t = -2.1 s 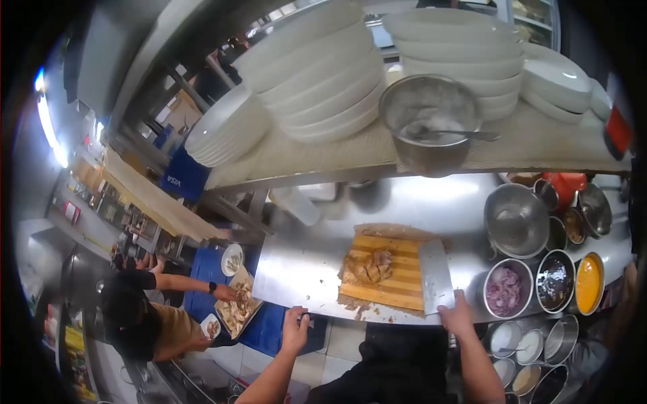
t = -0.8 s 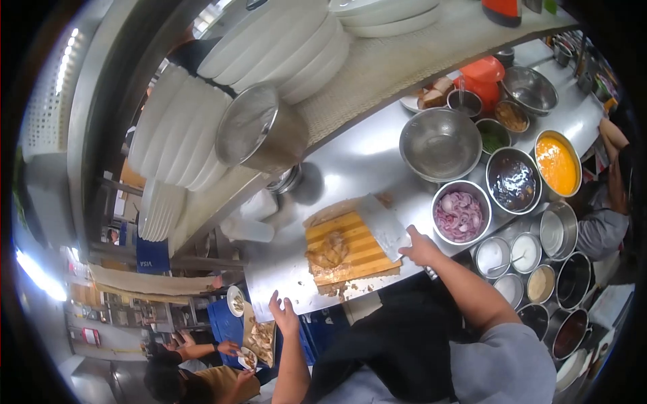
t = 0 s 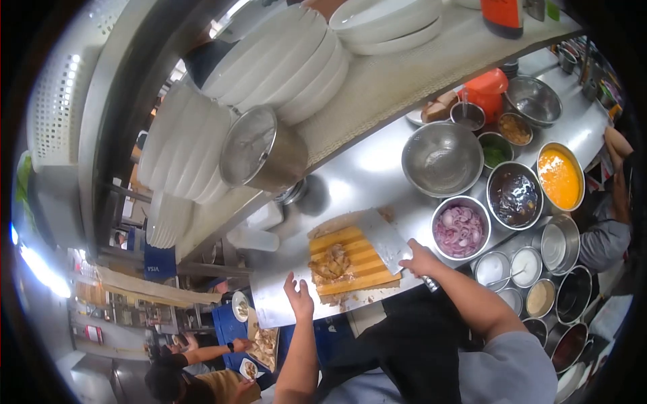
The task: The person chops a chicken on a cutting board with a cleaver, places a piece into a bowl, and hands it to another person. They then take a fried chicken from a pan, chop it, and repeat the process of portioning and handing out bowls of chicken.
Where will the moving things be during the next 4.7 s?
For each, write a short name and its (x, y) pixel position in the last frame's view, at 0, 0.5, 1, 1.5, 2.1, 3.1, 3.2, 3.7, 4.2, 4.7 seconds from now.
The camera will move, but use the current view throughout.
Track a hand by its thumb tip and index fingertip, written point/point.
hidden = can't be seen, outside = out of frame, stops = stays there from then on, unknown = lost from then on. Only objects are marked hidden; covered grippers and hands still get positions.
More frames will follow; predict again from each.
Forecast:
steel cleaver: (386, 241) (387, 242) (387, 241) (386, 243) (392, 240) (355, 284) (355, 276) (365, 221) (347, 260) hidden
chopped chicken portion: (332, 264) (332, 264) (332, 264) (332, 264) (332, 264) (332, 254) (332, 246) (338, 190) (319, 207) hidden
left hand: (302, 281)/(291, 273) (316, 272)/(300, 267) (309, 277)/(292, 272) (302, 282)/(283, 280) (300, 287)/(282, 286) (338, 253)/(317, 244) (340, 245)/(319, 236) (344, 186)/(322, 180) (328, 366)/(317, 364) outside
right hand: (402, 264)/(409, 250) (404, 265)/(407, 256) (405, 265)/(407, 255) (405, 265)/(405, 257) (423, 276)/(423, 263) (363, 297)/(367, 290) (364, 289)/(369, 283) (378, 238)/(379, 230) (382, 270)/(371, 259) (338, 291)/(321, 288)

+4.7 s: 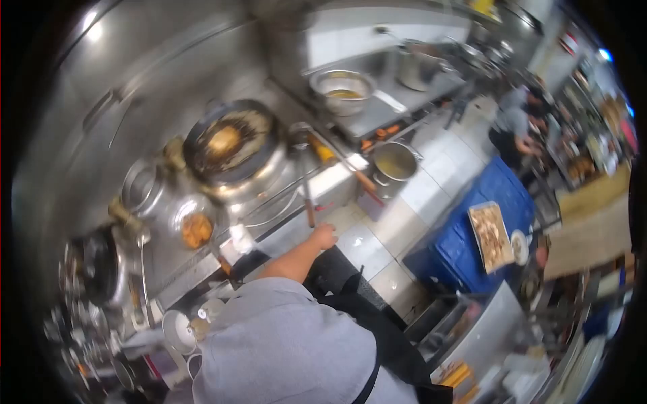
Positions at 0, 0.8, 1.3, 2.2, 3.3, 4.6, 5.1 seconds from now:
whole fried chicken: (196, 229) (196, 229) (196, 229) (193, 221) (178, 207) (479, 384) (443, 395)
left hand: (335, 240)/(332, 231) (240, 228)/(236, 221) (214, 249)/(203, 246) (194, 233)/(184, 222) (167, 204)/(166, 201) (480, 382)/(504, 387) (458, 403)/(464, 395)
right hand: (448, 386)/(462, 380) (332, 226)/(329, 221) (307, 208)/(308, 207) (350, 235)/(348, 226) (265, 217)/(265, 216) (470, 401)/(479, 385) outside/(434, 399)

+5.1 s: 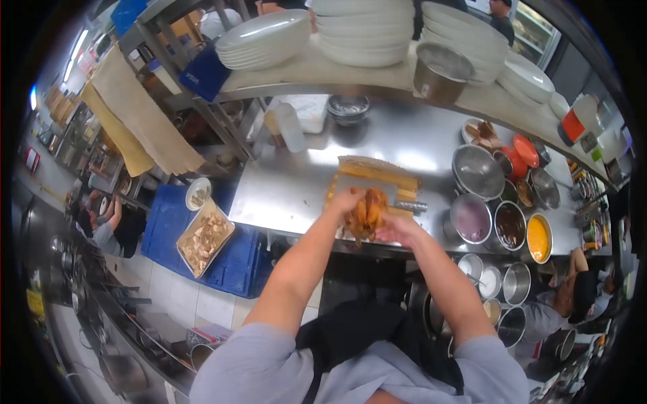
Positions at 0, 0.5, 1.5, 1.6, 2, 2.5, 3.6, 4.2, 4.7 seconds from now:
steel cleaver: (382, 194) (382, 194) (398, 166) (406, 177) (378, 201) (385, 151) (371, 175) (377, 183) (396, 197)
whole fried chicken: (367, 212) (362, 206) (363, 204) (362, 205) (369, 203) (359, 183) (364, 187) stops
left hand: (366, 191)/(354, 186) (308, 202)/(307, 203) (352, 217)/(331, 200) (352, 207)/(334, 192) (359, 190)/(344, 182) (341, 190)/(328, 180) (363, 173)/(352, 162) (362, 174)/(351, 165) (370, 167)/(368, 156)
right hand: (382, 212)/(377, 219) (421, 212)/(426, 215) (417, 193)/(418, 180) (417, 207)/(417, 202) (395, 227)/(395, 219) (399, 182)/(406, 172) (400, 205)/(404, 197) (406, 210)/(411, 203) (426, 227)/(430, 218)

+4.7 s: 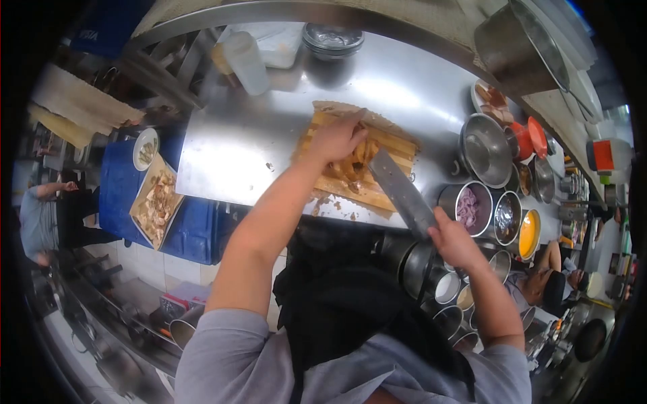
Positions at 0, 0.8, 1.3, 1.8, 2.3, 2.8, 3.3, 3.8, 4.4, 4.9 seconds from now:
steel cleaver: (402, 195) (339, 173) (351, 177) (416, 212) (406, 219) (407, 221) (384, 190) (395, 202) (395, 224) (395, 201)
whole fried chicken: (352, 158) (326, 153) (322, 150) (340, 152) (350, 152) (362, 158) (352, 162) (351, 163) (357, 161) (361, 162)
left hand: (362, 129)/(359, 111) (329, 167)/(315, 159) (326, 167)/(313, 159) (335, 184)/(319, 174) (340, 125)/(322, 116) (366, 137)/(366, 115) (360, 133)/(357, 120) (349, 138)/(334, 121) (367, 135)/(363, 120) (373, 133)/(362, 115)
right hand: (431, 231)/(436, 218) (388, 215)/(384, 202) (391, 231)/(388, 214) (441, 260)/(442, 246) (414, 252)/(415, 234) (419, 260)/(417, 249) (398, 224)/(405, 214) (409, 235)/(409, 226) (407, 267)/(414, 256) (404, 245)/(411, 235)

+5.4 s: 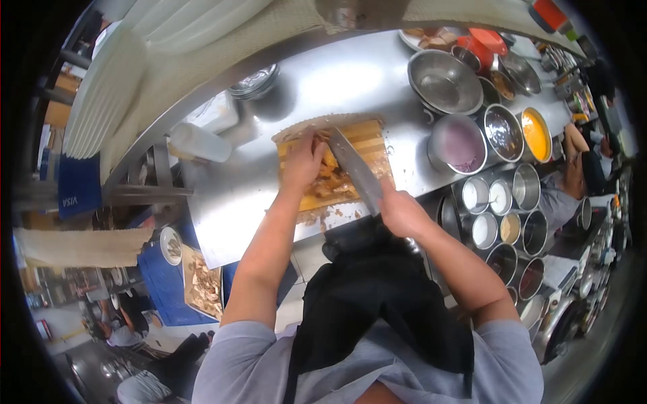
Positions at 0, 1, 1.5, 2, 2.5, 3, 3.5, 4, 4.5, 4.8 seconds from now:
steel cleaver: (356, 172) (350, 173) (360, 185) (353, 182) (347, 178) (359, 176) (341, 163) (345, 167) (356, 178) (402, 160)
left hand: (323, 146)/(312, 129) (323, 146)/(310, 130) (405, 136)/(413, 91) (385, 137)/(386, 91) (365, 135)/(365, 89) (328, 156)/(309, 135) (324, 159)/(310, 139) (322, 159)/(304, 143) (323, 146)/(308, 130) (333, 128)/(322, 114)
right hand: (384, 202)/(387, 191) (383, 209)/(379, 196) (376, 215)/(373, 199) (373, 217)/(371, 203) (370, 216)/(370, 202) (398, 218)/(395, 203) (382, 202)/(376, 188) (386, 205)/(381, 190) (396, 215)/(393, 199) (428, 201)/(428, 185)

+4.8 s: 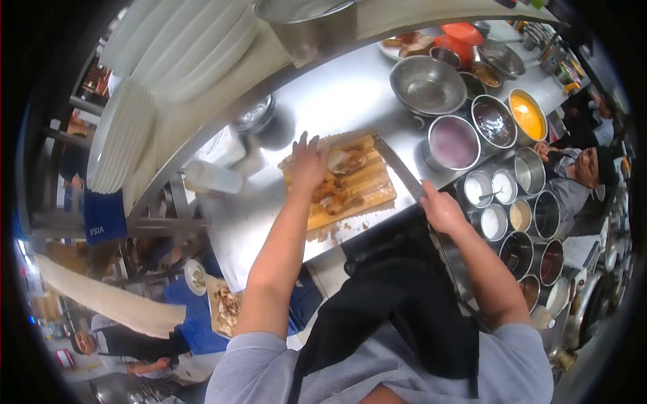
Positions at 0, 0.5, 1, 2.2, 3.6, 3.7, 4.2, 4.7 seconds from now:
steel cleaver: (398, 168) (379, 132) (382, 134) (382, 134) (382, 134) (382, 134) hidden hidden
fried chicken piece: (347, 162) (353, 151) (353, 151) (352, 148) (368, 166) (368, 172) (353, 168) (211, 369)
square white bowl: hidden hidden hidden hidden (369, 159) (369, 165) (356, 162) outside
left hand: (328, 148)/(317, 137) (359, 150)/(348, 134) (348, 154)/(344, 143) (342, 145)/(341, 134) (364, 191)/(354, 186) (349, 203)/(340, 197) (342, 356)/(338, 359) (312, 386)/(308, 385)
right hand: (426, 201)/(424, 186) (407, 164)/(397, 154) unknown

